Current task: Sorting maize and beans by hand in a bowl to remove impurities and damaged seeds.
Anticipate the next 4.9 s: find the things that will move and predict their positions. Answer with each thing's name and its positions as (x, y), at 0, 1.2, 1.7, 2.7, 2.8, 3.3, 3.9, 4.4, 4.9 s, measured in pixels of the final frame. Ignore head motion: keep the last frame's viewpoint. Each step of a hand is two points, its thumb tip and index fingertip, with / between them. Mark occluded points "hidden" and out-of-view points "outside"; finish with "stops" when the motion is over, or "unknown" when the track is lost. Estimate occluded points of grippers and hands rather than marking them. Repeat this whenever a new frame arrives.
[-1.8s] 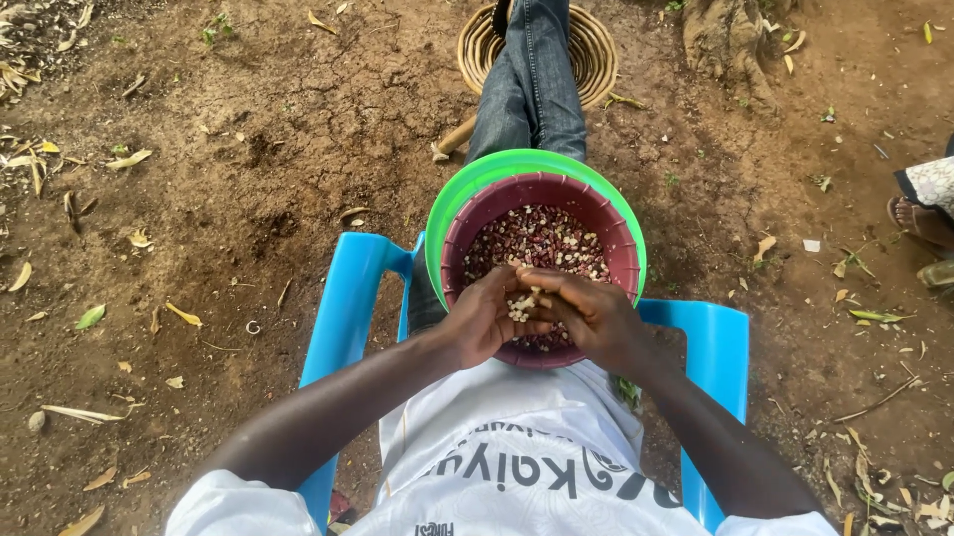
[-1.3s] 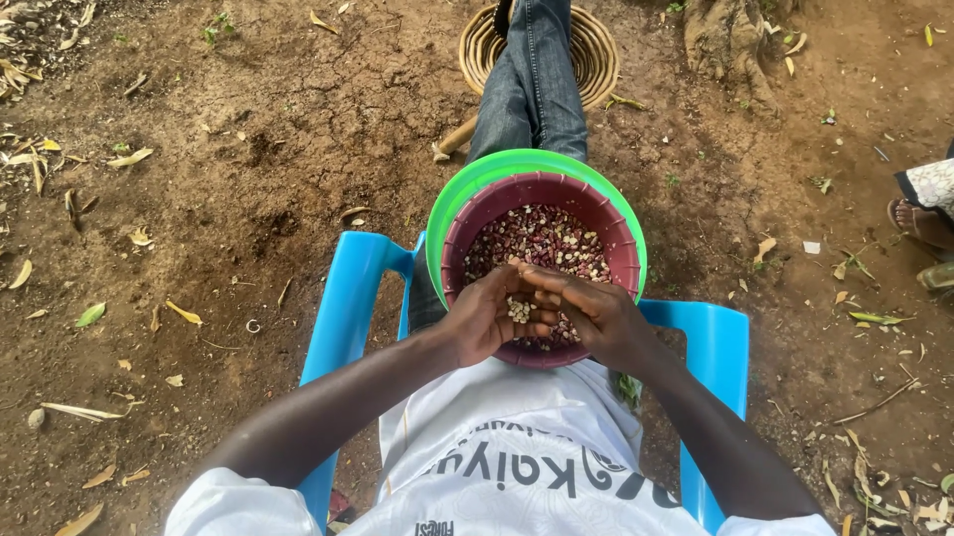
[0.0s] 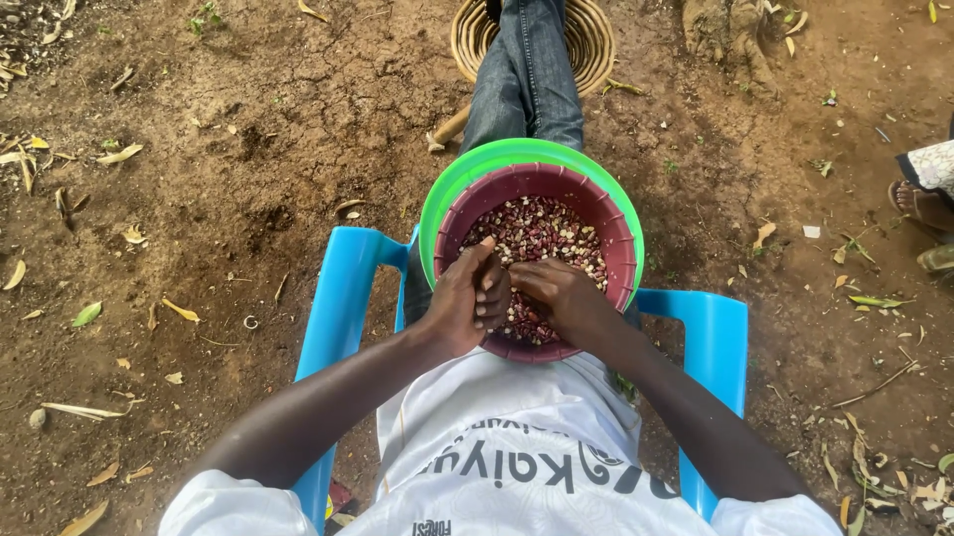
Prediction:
handful of pale maize kernels: hidden (504, 299) (492, 273) (669, 208) (638, 212) hidden hidden hidden hidden
left hand: (492, 241)/(481, 287) (503, 251)/(532, 270) (470, 233)/(511, 246) (561, 354)/(547, 319) (562, 371)/(546, 331) (531, 307)/(524, 275) (519, 278)/(520, 256) (544, 268)/(548, 238) (518, 301)/(516, 282)
right hand: (525, 291)/(508, 285) (519, 293)/(514, 262) (543, 257)/(528, 232) (735, 183)/(669, 174) (709, 183)/(626, 181) (623, 207)/(616, 186) (521, 245)/(530, 244) (640, 210)/(569, 200) (572, 265)/(564, 256)

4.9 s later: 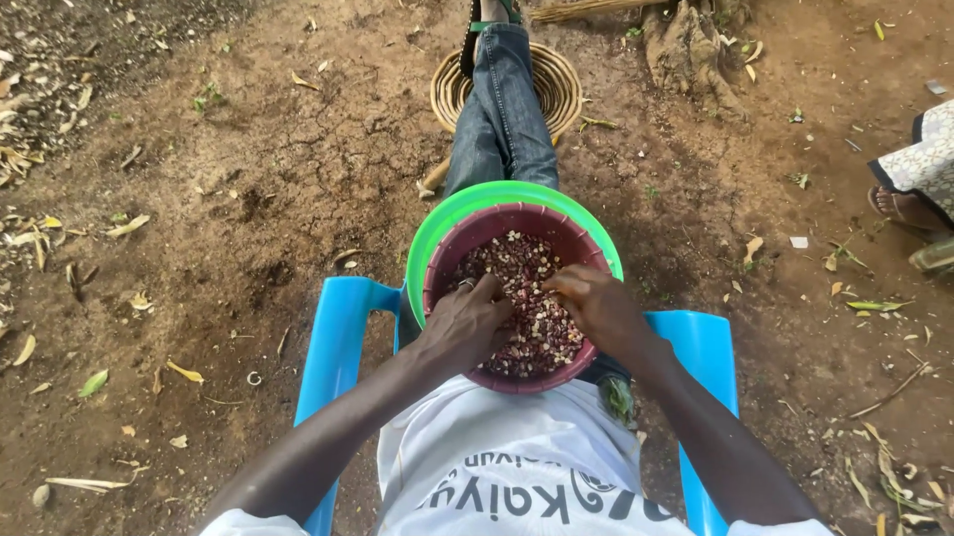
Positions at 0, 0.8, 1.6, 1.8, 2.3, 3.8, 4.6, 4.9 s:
left hand: (506, 336)/(503, 317) (537, 310)/(540, 289) (496, 275)/(542, 288) (485, 271)/(535, 281) (486, 275)/(534, 281) (493, 276)/(522, 265) (493, 276)/(493, 305) (497, 279)/(523, 287)
right hand: (555, 297)/(546, 289) (551, 301)/(549, 295) (565, 264)/(548, 251) (528, 310)/(524, 295) (521, 331)/(515, 318) (521, 310)/(525, 301) (545, 317)/(544, 317) (549, 288)/(543, 282)

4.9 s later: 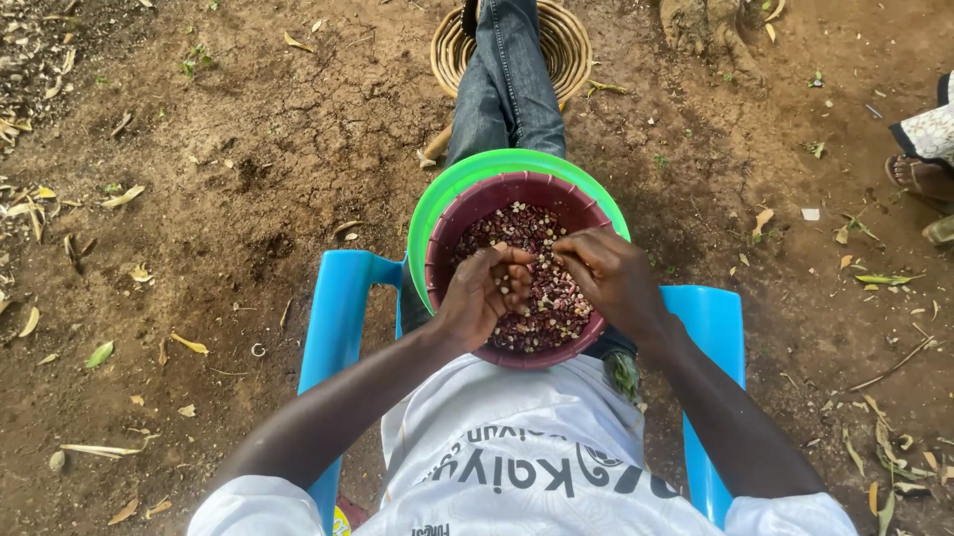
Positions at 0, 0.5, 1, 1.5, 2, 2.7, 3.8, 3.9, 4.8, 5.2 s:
left hand: (502, 249)/(529, 258) (502, 244)/(508, 275) (509, 247)/(508, 277) (505, 243)/(523, 271) (510, 247)/(527, 273) (520, 261)/(523, 290) (477, 230)/(470, 264) (477, 231)/(471, 263) (492, 235)/(497, 273) (478, 227)/(471, 273)
right hand: (557, 258)/(551, 253) (542, 316)/(541, 309) (546, 308)/(545, 307) (564, 281)/(562, 285) (567, 295)/(560, 305) (550, 262)/(547, 247) (518, 294)/(508, 293) (514, 296)/(507, 295) (538, 263)/(532, 249) (560, 261)/(549, 255)

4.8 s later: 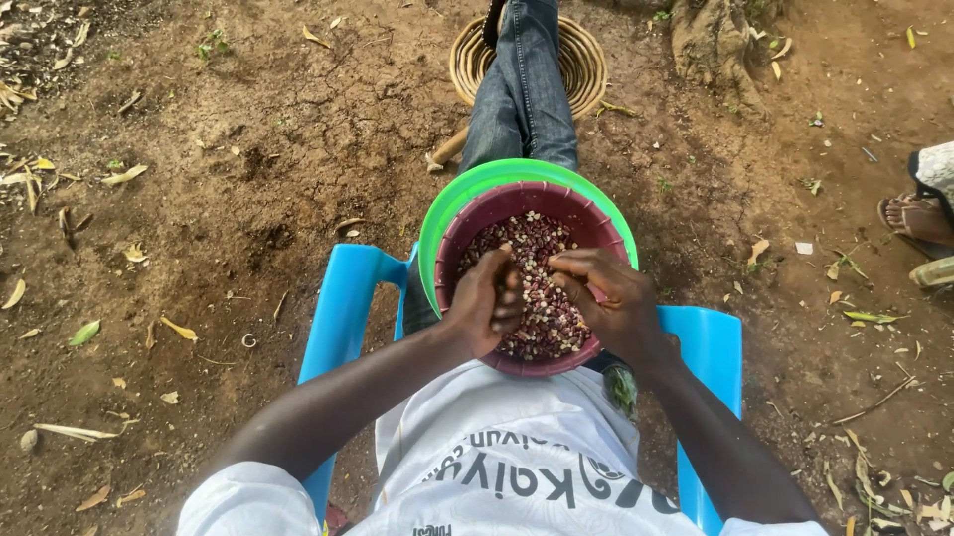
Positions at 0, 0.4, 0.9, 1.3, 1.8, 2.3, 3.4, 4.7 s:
left hand: (506, 246)/(509, 283) (493, 237)/(484, 281) (500, 240)/(491, 285) (513, 243)/(499, 287) (518, 249)/(527, 284) (502, 247)/(533, 279) (496, 239)/(496, 279) (525, 258)/(532, 292)
right hand: (553, 276)/(548, 262) (570, 276)/(560, 270) (553, 281)/(541, 282) (552, 281)/(546, 287) (562, 281)/(558, 263) (561, 271)/(565, 241) (542, 309)/(532, 303) (549, 281)/(547, 263)

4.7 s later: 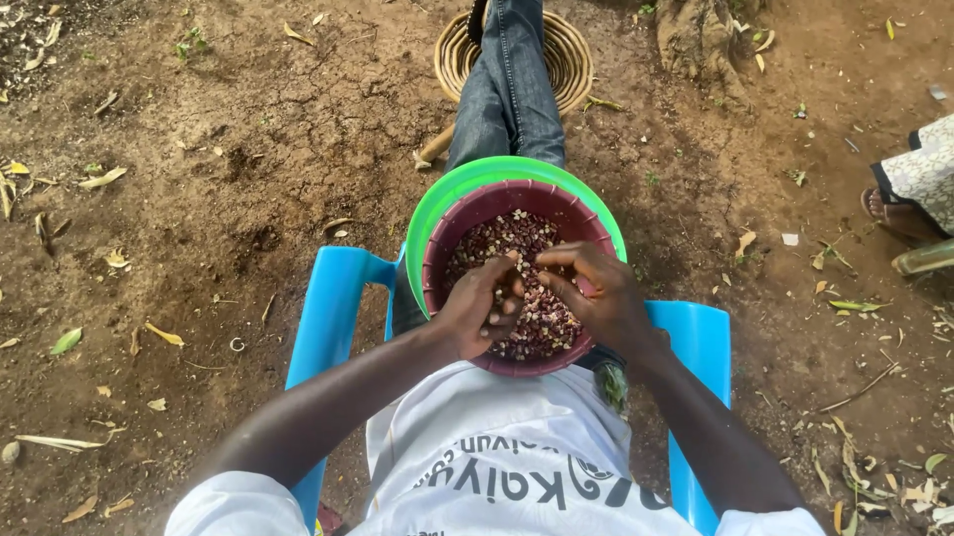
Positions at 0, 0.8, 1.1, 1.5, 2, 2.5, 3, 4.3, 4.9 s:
left hand: (515, 255)/(522, 289) (509, 251)/(518, 284) (511, 253)/(519, 285) (512, 254)/(523, 285) (505, 250)/(516, 281) (507, 250)/(516, 282) (499, 245)/(509, 279) (504, 245)/(528, 275) (503, 239)/(525, 267)
right hand: (540, 279)/(537, 261) (543, 300)/(537, 302) (552, 301)/(537, 299) (544, 278)/(539, 271) (532, 292)/(529, 285) (538, 283)/(539, 276) (528, 263)/(517, 260) (525, 281)/(519, 270) (516, 293)/(509, 281)

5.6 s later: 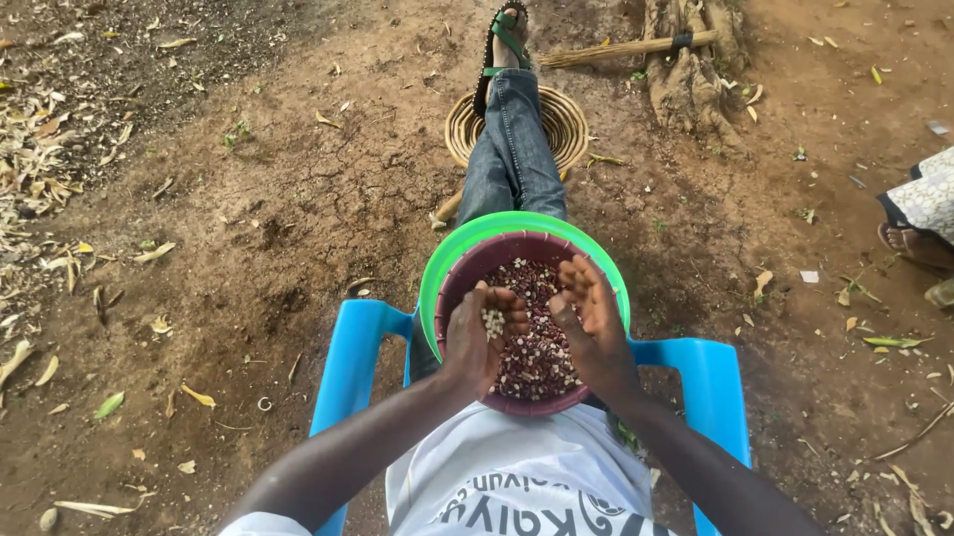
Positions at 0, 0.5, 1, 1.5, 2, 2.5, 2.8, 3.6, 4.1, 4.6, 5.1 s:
handful of pale maize kernels: (493, 322) (570, 293) (645, 264) hidden hidden hidden hidden hidden hidden hidden hidden
left hand: (478, 283)/(509, 295) (583, 375)/(583, 317) (523, 309)/(529, 289) (539, 389)/(535, 324) (503, 322)/(520, 298) (503, 309)/(525, 288) (502, 312)/(514, 305) (508, 321)/(512, 314) (507, 330)/(509, 327) (516, 342)/(515, 344) (526, 309)/(513, 337)
right hand: (553, 300)/(573, 260) (559, 303)/(520, 305) (690, 236)/(639, 232) (624, 244)/(593, 241) (529, 392)/(564, 407) (542, 334)/(535, 324) (559, 329)/(552, 311) (549, 324)/(538, 314) (523, 360)/(525, 353) (550, 317)/(543, 307) (562, 318)/(555, 315)

